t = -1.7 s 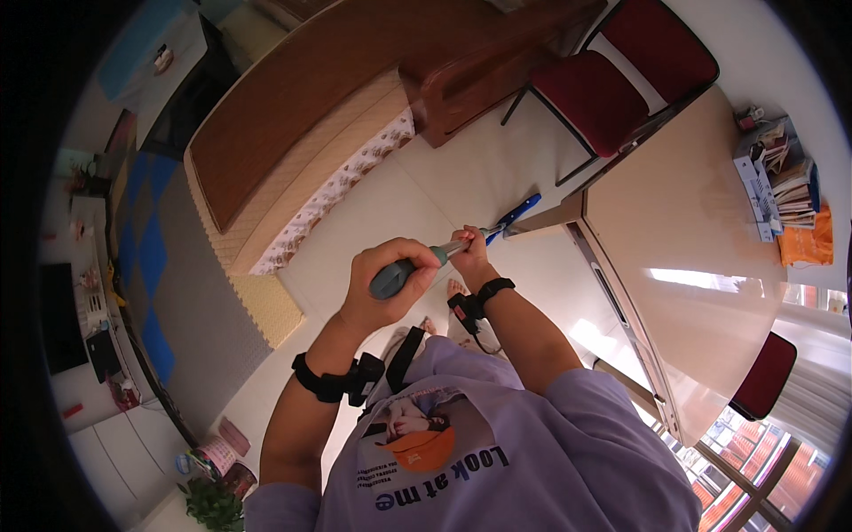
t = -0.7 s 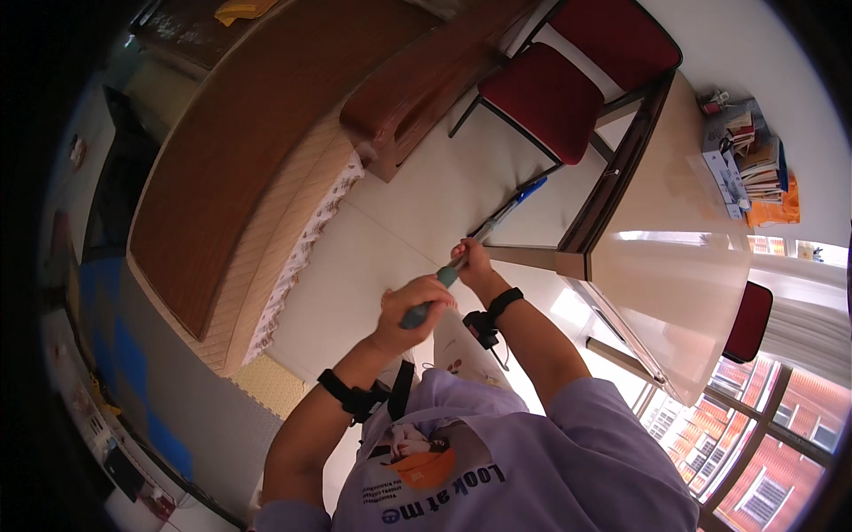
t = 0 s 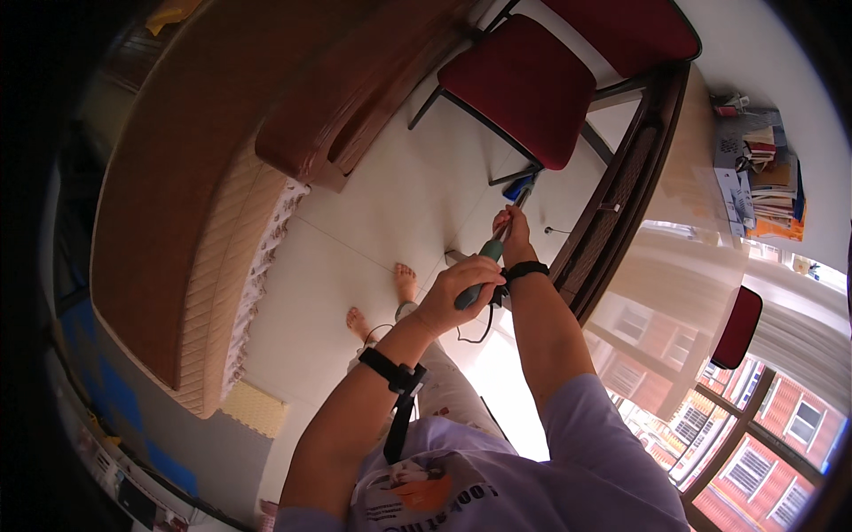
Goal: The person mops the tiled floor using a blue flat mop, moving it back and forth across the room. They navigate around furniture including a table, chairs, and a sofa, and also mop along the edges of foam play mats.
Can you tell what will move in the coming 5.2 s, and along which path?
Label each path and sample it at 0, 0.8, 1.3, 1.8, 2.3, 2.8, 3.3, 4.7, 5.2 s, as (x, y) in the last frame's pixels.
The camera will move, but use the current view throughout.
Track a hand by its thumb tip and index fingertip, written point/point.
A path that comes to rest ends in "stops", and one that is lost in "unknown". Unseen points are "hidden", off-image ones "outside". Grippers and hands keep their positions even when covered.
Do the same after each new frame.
blue flat mop: (514, 215) (524, 216) (419, 274) (371, 290) (492, 199) (456, 178) (441, 173) (369, 331) (328, 370)
left hand: (492, 285)/(500, 282) (505, 241)/(515, 239) (326, 361)/(336, 366) (312, 419)/(320, 423) (468, 269)/(481, 266) (415, 236)/(424, 230) (407, 230)/(410, 222) (333, 431)/(331, 423) (306, 485)/(304, 481)
right hand: (509, 204)/(510, 211) (525, 207)/(523, 211) (412, 238)/(409, 243) (375, 248)/(379, 259) (489, 179)/(489, 189) (452, 167)/(455, 174) (442, 160)/(445, 162) (362, 299)/(368, 296) (315, 330)/(319, 328)

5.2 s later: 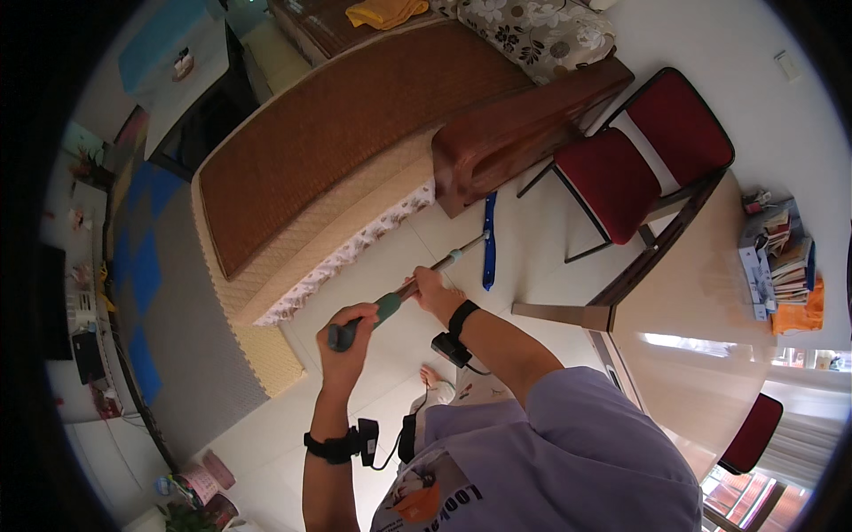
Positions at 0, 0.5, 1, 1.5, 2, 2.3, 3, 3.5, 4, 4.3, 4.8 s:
blue flat mop: (429, 274) (494, 195) (475, 217) (427, 312) (385, 355) (380, 347) (382, 307) (387, 311) (350, 350) (356, 328) (360, 318)
left hand: (370, 319)/(372, 312) (474, 226)/(481, 220) (446, 260)/(451, 252) (390, 370)/(391, 361) (335, 414)/(336, 407) (326, 407)/(327, 400) (337, 362)/(335, 353) (352, 371)/(347, 364) (299, 415)/(298, 411) (316, 395)/(306, 398) (340, 387)/(335, 385)
right hand: (415, 268)/(416, 272) (484, 200)/(485, 204) (461, 229)/(462, 232) (419, 299)/(419, 299) (384, 333)/(383, 334) (376, 332)/(376, 332) (380, 292)/(382, 293) (387, 299)/(389, 299) (350, 340)/(353, 342) (365, 308)/(369, 311) (372, 301)/(375, 302)

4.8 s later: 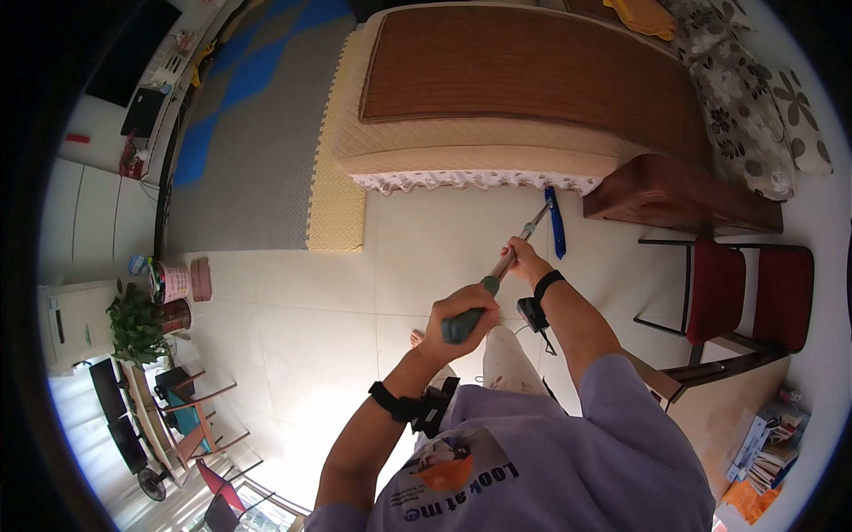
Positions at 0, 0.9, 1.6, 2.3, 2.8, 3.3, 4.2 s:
blue flat mop: (513, 253) (364, 298) (348, 340) (349, 292) (339, 340) (328, 372) (345, 309)
left hand: (492, 311)/(493, 307) (319, 370)/(315, 365) (297, 414)/(291, 407) (322, 364)/(312, 361) (290, 408)/(279, 401) (272, 451)/(264, 441) (323, 388)/(320, 387)
right hand: (505, 240)/(506, 243) (377, 282)/(380, 284) (360, 327)/(364, 328) (363, 269)/(367, 271) (353, 322)/(359, 318) (338, 348)/(344, 346) (343, 300)/(344, 299)

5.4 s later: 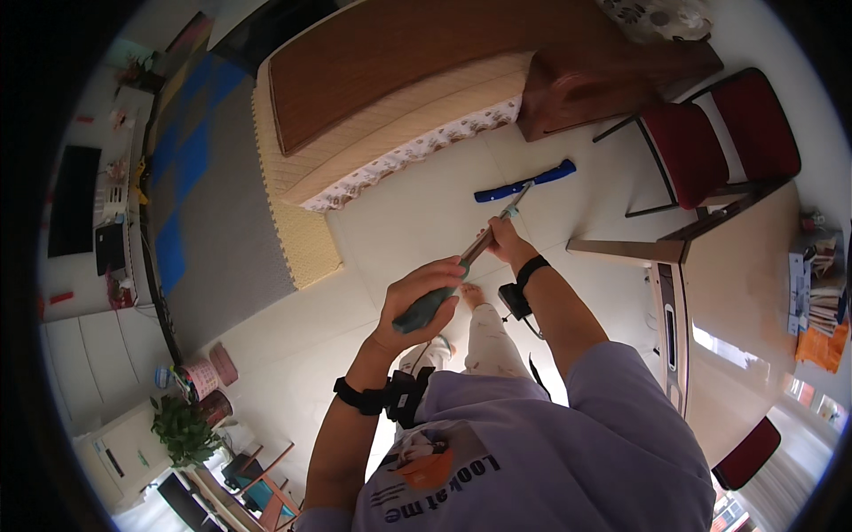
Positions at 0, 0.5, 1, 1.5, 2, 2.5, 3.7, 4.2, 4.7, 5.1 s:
blue flat mop: (491, 233) (410, 309) (324, 366) (384, 334) (504, 300) (430, 261) (296, 426) (307, 396) (384, 342) (428, 355)
left hand: (450, 299)/(456, 283) (352, 394)/(355, 385) (271, 440)/(262, 424) (305, 411)/(298, 409) (448, 347)/(455, 341) (361, 324)/(359, 318) (245, 486)/(240, 483) (266, 479)/(261, 475) (326, 433)/(329, 430) (361, 432)/(368, 434)
right hand: (485, 221)/(488, 221) (425, 279)/(426, 283) (338, 331)/(336, 339) (401, 293)/(400, 295) (517, 274)/(513, 277) (446, 243)/(443, 247) (304, 412)/(304, 414) (312, 373)/(314, 377) (382, 315)/(386, 319) (429, 319)/(427, 323)

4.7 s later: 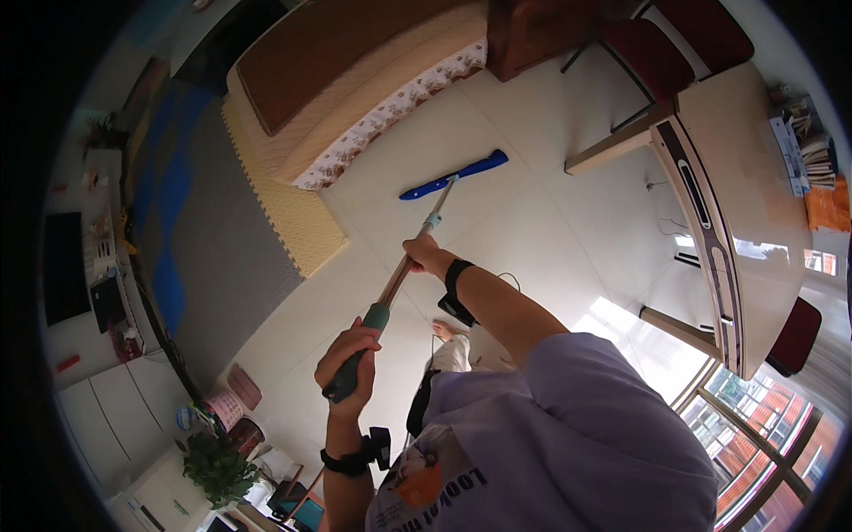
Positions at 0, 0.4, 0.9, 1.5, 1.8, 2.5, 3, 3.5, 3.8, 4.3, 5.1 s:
blue flat mop: (415, 250) (468, 248) (391, 325) (307, 388) (316, 377) (494, 294) (556, 317) (472, 377) (406, 405) (374, 415) (574, 347)
left hand: (368, 350)/(372, 343) (415, 328)/(426, 320) (326, 410)/(327, 396) (260, 466)/(254, 456) (260, 463)/(259, 461) (451, 388)/(455, 388) (527, 401)/(536, 404) (424, 469)/(432, 474) (357, 487)/(362, 492) (326, 490)/(329, 490) (554, 439)/(557, 439)
right hand: (403, 245)/(408, 250) (455, 235)/(453, 242) (398, 295)/(396, 300) (313, 357)/(313, 359) (314, 347)/(317, 348) (474, 264)/(474, 269) (536, 283)/(537, 282) (465, 331)/(456, 335) (407, 356)/(400, 361) (370, 365)/(369, 366) (541, 308)/(542, 306)

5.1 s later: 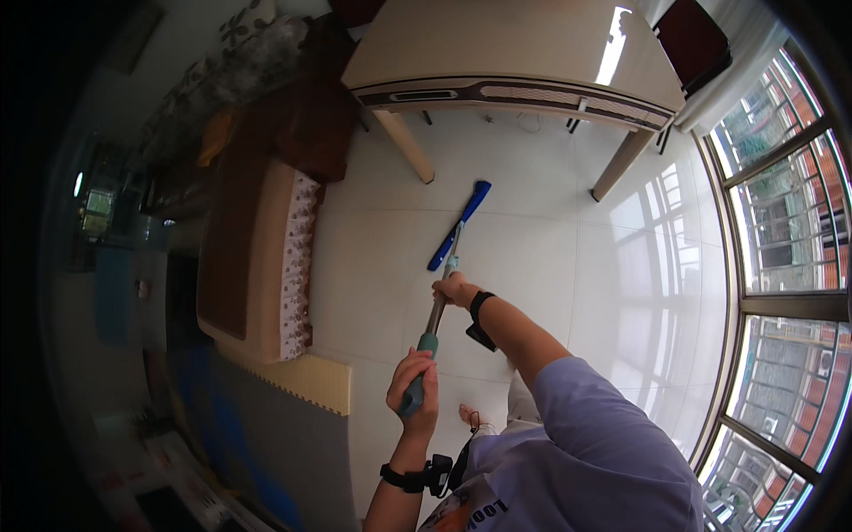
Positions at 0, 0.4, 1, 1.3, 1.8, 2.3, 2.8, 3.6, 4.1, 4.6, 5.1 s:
blue flat mop: (445, 286) (507, 257) (495, 362) (459, 423) (431, 463) (469, 418) (571, 348) (591, 384) (468, 459) (426, 476) (514, 444)
left hand: (430, 367)/(430, 364) (506, 333)/(509, 328) (466, 455)/(470, 454) (422, 510)/(425, 510) outside (443, 511)/(445, 507) (550, 441)/(554, 436) (564, 478)/(573, 479) outside outside outside/(446, 529)
right hand: (433, 285)/(441, 283) (493, 255)/(496, 253) (487, 338)/(485, 339) (456, 388)/(452, 391) (422, 427)/(422, 430) (450, 392)/(458, 392) (541, 327)/(545, 338) (573, 356)/(574, 354) (463, 419)/(465, 423) (413, 434)/(415, 436) (488, 407)/(502, 399)

